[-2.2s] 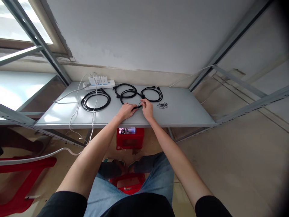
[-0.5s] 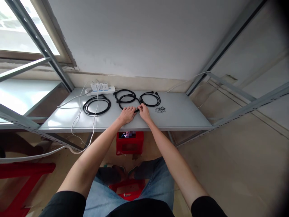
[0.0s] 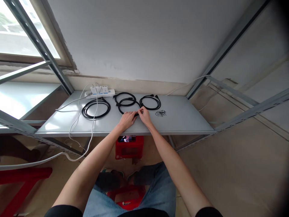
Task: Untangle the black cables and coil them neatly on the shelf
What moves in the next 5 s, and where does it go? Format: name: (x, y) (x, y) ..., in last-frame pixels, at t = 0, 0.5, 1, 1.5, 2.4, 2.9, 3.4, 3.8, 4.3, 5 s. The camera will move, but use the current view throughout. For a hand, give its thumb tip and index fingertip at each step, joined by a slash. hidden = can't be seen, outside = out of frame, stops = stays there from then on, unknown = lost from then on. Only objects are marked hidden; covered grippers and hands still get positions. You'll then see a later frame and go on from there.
right hand: (138, 110)/(139, 112) (138, 110)/(139, 111) (137, 111)/(137, 112) (134, 113)/(136, 113) (135, 112)/(136, 114) (135, 113)/(134, 113) (135, 114)/(135, 114) stops

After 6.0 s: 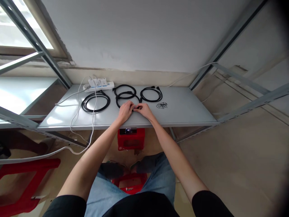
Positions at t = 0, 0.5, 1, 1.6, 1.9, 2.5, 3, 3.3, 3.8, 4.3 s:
left hand: (134, 105)/(134, 108) (137, 111)/(136, 107) (137, 110)/(137, 111) (136, 110)/(137, 112) stops
right hand: (132, 110)/(134, 110) (134, 108)/(136, 108) (137, 109)/(136, 110) (138, 109)/(138, 109) (138, 108)/(138, 108) (140, 108)/(141, 110) (138, 108)/(141, 110) (137, 108)/(137, 108) (136, 108)/(138, 110) (138, 108)/(141, 110)

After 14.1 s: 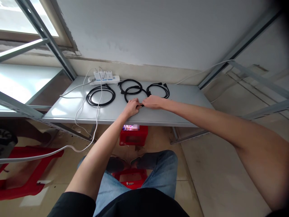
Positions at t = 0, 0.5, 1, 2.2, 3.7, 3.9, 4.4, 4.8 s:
coiled black power cable: (136, 96) (136, 96) (137, 96) (132, 78) (158, 88) stops
coiled black power cable: (158, 91) (158, 91) (158, 91) (160, 90) (193, 62) (171, 75) (129, 99) (135, 90)
left hand: (140, 106)/(143, 107) (140, 106)/(144, 105) (140, 106)/(143, 105) (122, 91)/(122, 94) (164, 95)/(163, 94) (155, 95)/(157, 94) (114, 92)/(117, 91) unknown

